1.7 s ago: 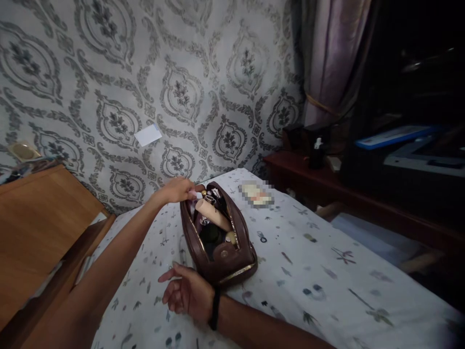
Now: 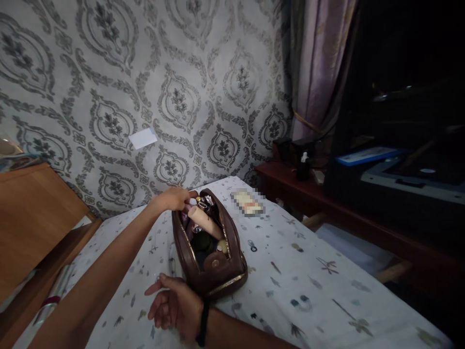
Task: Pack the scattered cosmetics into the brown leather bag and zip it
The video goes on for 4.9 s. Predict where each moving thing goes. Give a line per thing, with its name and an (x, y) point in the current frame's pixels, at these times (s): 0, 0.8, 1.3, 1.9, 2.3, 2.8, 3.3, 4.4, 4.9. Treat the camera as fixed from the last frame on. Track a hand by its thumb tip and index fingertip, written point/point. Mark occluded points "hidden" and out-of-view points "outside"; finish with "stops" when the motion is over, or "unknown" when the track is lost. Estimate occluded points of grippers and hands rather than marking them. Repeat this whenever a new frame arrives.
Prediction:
silver bottle with red band: (54, 295) (54, 295) (54, 295) (54, 295) (54, 295) (78, 276) (98, 260) (109, 330) (117, 299)
left hand: (185, 209)/(189, 207) (201, 218)/(204, 209) (205, 212)/(206, 205) (200, 217)/(201, 211) (164, 221)/(168, 211) (68, 288)/(61, 287) (111, 261)/(102, 258) (98, 266)/(116, 263) (101, 245)/(120, 238)
right hand: (162, 265)/(144, 294) (160, 267)/(144, 296) (161, 266)/(144, 296) (158, 267)/(146, 295) (152, 276)/(145, 295) (145, 285)/(141, 300) (144, 287)/(141, 302) outside/(139, 343) (123, 323)/(138, 313)

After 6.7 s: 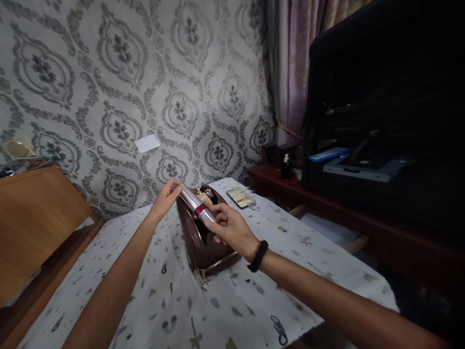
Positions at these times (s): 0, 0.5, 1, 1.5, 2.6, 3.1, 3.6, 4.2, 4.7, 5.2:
silver bottle with red band: (196, 206) (199, 202) (200, 202) (201, 202) (205, 205) (204, 208) (209, 210) (212, 217) (222, 219) (222, 224)
left hand: (182, 187)/(182, 187) (177, 186)/(179, 184) (179, 186)/(180, 183) (181, 186)/(182, 184) (180, 192)/(181, 192) (180, 199)/(181, 191) (184, 202)/(185, 189) (183, 205)/(187, 201) (190, 205)/(198, 200) (192, 208)/(199, 203)
right hand: (203, 220)/(209, 212) (213, 215)/(216, 208) (214, 217)/(217, 211) (215, 218)/(218, 210) (224, 221)/(225, 211) (228, 224)/(229, 212) (236, 227)/(235, 214) (243, 233)/(241, 221) (259, 232)/(252, 230) (257, 238)/(253, 235)

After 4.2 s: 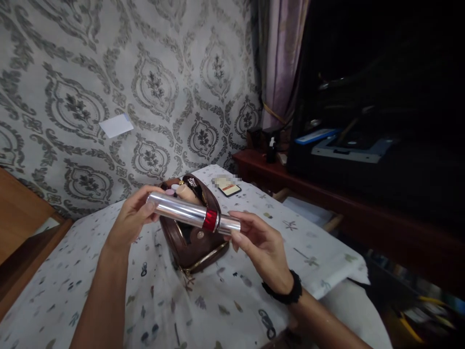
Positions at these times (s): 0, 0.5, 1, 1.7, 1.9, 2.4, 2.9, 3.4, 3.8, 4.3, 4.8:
silver bottle with red band: (194, 213) (205, 216) (205, 222) (187, 201) (182, 202) (180, 203) (182, 206) (183, 212) (184, 214) (183, 216) (187, 218)
left hand: (156, 201)/(163, 196) (165, 201)/(177, 193) (168, 205)/(178, 198) (160, 188)/(162, 183) (160, 188)/(162, 181) (162, 190)/(166, 183) (162, 191)/(167, 184) (164, 191)/(171, 189) (165, 191)/(171, 192) (165, 192)/(169, 194) (175, 190)/(177, 190)
right hand: (230, 230)/(228, 215) (249, 229)/(241, 225) (247, 237)/(242, 232) (207, 225)/(214, 215) (196, 223)/(200, 214) (189, 222)/(190, 224) (193, 225)/(191, 222) (193, 230)/(189, 223) (187, 228)/(184, 212) (185, 229)/(177, 208) (188, 229)/(179, 202)

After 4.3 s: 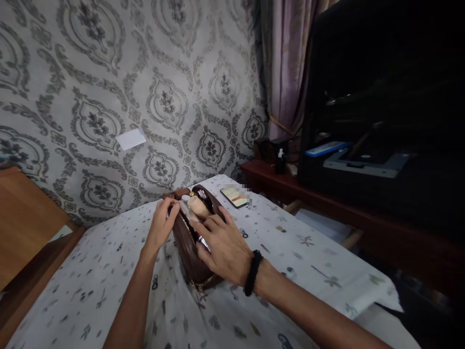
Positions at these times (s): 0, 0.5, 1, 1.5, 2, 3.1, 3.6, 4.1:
left hand: (177, 204)/(180, 206) (186, 202)/(187, 201) (185, 199)/(188, 203) (187, 192)/(191, 203) (181, 204)/(187, 205) (181, 207)/(189, 204) (182, 203)/(188, 206) (195, 203)/(195, 201)
right hand: (197, 243)/(189, 220) (201, 242)/(192, 214) (203, 243)/(193, 223) (204, 243)/(194, 224) (210, 236)/(201, 219) (210, 235)/(203, 223) (210, 239)/(201, 231) (211, 239)/(203, 230)

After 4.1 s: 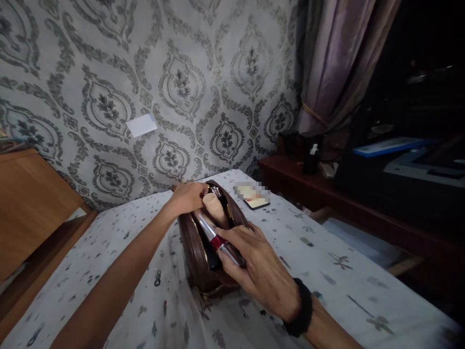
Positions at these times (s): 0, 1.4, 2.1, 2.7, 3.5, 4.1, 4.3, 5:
silver bottle with red band: (214, 236) (209, 233) (209, 232) (208, 231) (210, 229) (212, 234) (214, 235) (217, 247)
left hand: (205, 201)/(206, 199) (214, 204)/(216, 194) (209, 192)/(210, 193) (200, 187)/(205, 188) (180, 206)/(184, 199) stops
right hand: (222, 249)/(213, 238) (220, 246)/(211, 231) (221, 248)/(215, 239) (222, 250)/(213, 237) (217, 247)/(215, 225) (206, 225)/(208, 199) (200, 217)/(197, 203) (200, 173)/(204, 184)

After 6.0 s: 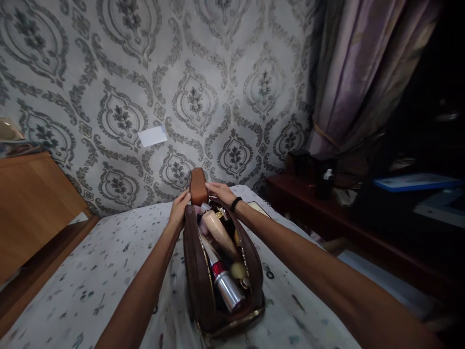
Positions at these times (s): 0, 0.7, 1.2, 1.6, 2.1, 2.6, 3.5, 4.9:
brown leather bag: (222, 268) (222, 269) (221, 269) (222, 275) (224, 286) (225, 298) (224, 289) (225, 282)
left hand: (192, 192)/(192, 189) (192, 189)/(194, 189) (196, 191)/(197, 188) (201, 205)/(201, 195) (207, 235)/(204, 211) (228, 290)/(210, 237) (231, 292)/(214, 239) (224, 287)/(219, 254)
right hand: (203, 184)/(205, 187) (204, 189)/(208, 190) (203, 198)/(205, 197) (205, 202)/(206, 202) (213, 226)/(207, 215) (222, 261)/(216, 228) (226, 267)/(222, 233) (251, 259)/(233, 232)

